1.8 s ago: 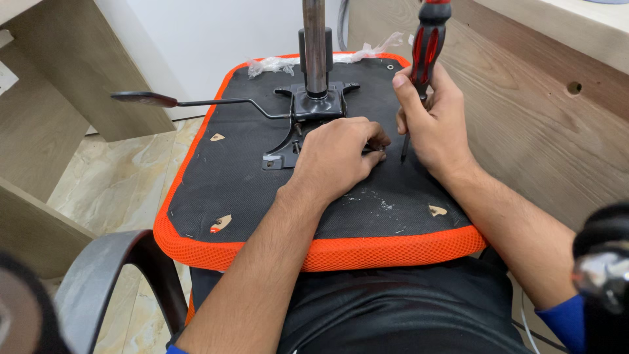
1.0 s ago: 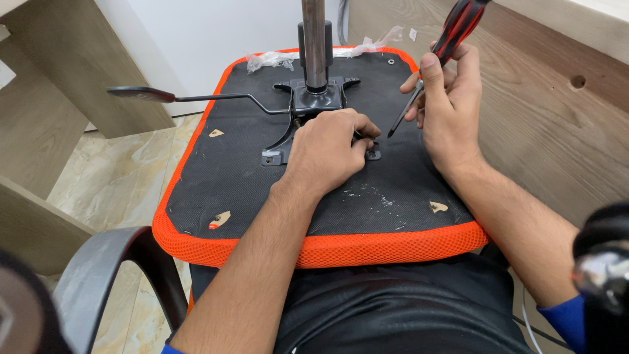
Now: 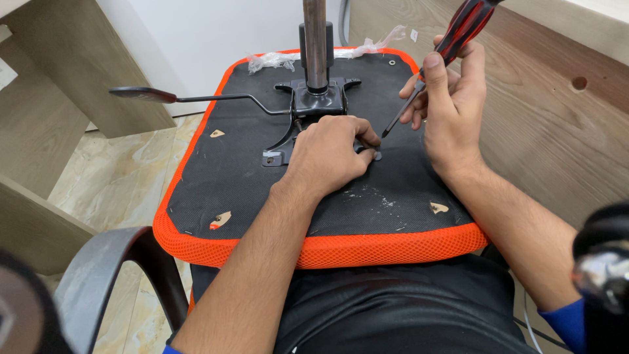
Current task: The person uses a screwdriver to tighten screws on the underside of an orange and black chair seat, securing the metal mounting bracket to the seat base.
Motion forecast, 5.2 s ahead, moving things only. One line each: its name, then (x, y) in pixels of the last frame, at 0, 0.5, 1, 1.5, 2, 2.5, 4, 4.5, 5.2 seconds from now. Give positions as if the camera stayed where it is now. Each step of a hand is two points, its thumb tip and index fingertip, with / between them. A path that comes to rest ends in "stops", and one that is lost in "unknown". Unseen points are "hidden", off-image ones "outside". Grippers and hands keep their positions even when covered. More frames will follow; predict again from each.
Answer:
red and black screwdriver: (446, 51) (441, 52) (407, 62) (428, 55) (426, 55) (429, 53) (405, 62) (398, 57) (396, 57)
left hand: (373, 156)/(375, 146) (375, 155)/(369, 140) (374, 156)/(374, 139) (372, 153)/(379, 134) (373, 153)/(378, 135) (376, 152)/(377, 138) (378, 142)/(377, 138) (379, 141)/(375, 133) (374, 130)/(371, 87)
right hand: (434, 56)/(438, 42) (428, 61)/(431, 38) (399, 75)/(397, 54) (419, 63)/(422, 39) (418, 66)/(420, 38) (421, 63)/(422, 38) (410, 74)/(407, 34) (392, 78)/(399, 49) (398, 72)/(385, 63)

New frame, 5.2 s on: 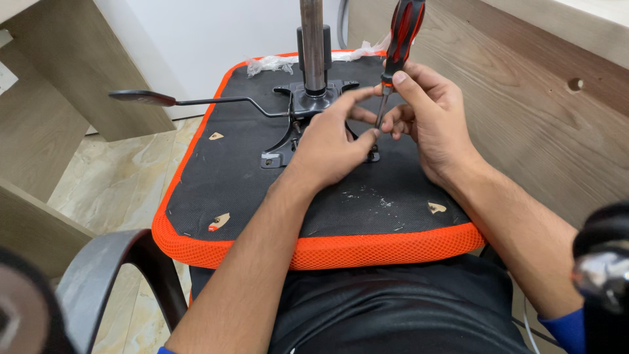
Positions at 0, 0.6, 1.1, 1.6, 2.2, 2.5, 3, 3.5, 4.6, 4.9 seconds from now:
red and black screwdriver: (395, 61) (397, 55) (377, 54) (378, 57) (374, 56) (374, 54) (372, 56) (377, 57) (377, 59) (375, 62)
left hand: (373, 133)/(370, 91) (409, 63)/(399, 41) (387, 69)/(374, 52) (385, 70)/(380, 56) (378, 69)/(373, 54) (377, 71)/(366, 50) (369, 67)/(374, 52) (376, 70)/(379, 53) (372, 70)/(379, 56) (380, 74)/(368, 57)
right hand: (398, 76)/(384, 68) (384, 93)/(385, 74) (373, 120)/(371, 111) (367, 130)/(369, 121) (362, 142)/(365, 128) (362, 145)/(365, 131) (365, 140)/(362, 130) (370, 122)/(366, 107) (367, 124)/(364, 111) (369, 122)/(366, 113)

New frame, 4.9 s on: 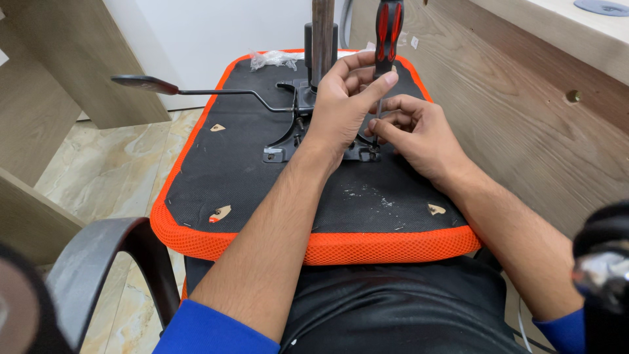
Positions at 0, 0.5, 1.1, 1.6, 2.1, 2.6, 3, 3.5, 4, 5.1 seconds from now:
left hand: (388, 76)/(377, 59) (391, 78)/(380, 60) (386, 72)/(386, 59) (397, 80)/(387, 63) (395, 79)/(392, 72) (395, 77)/(390, 71) (394, 79)/(386, 66) (390, 74)/(397, 69) (394, 73)/(390, 54) (392, 74)/(390, 65)

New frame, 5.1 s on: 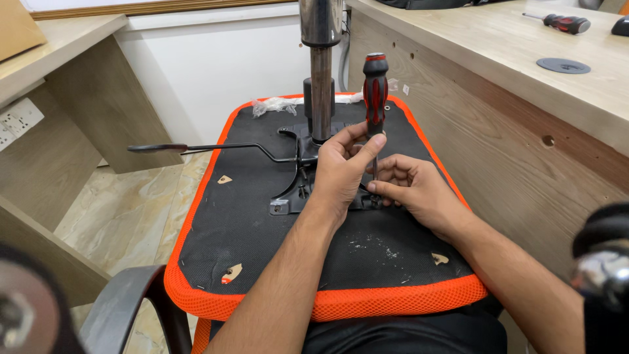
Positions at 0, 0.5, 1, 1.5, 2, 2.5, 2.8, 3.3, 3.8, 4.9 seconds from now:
red and black screwdriver: (374, 122) (384, 121) (388, 125) (390, 126) (389, 127) (381, 125) (379, 123) (375, 122) (381, 126) (380, 127)
left hand: (383, 137)/(380, 125) (385, 135)/(381, 124) (386, 136)/(391, 126) (389, 138)/(393, 128) (392, 141)/(388, 128) (384, 137)/(379, 126) (378, 136)/(377, 123) (376, 133)/(377, 122) (380, 134)/(381, 120) (388, 139)/(382, 125)

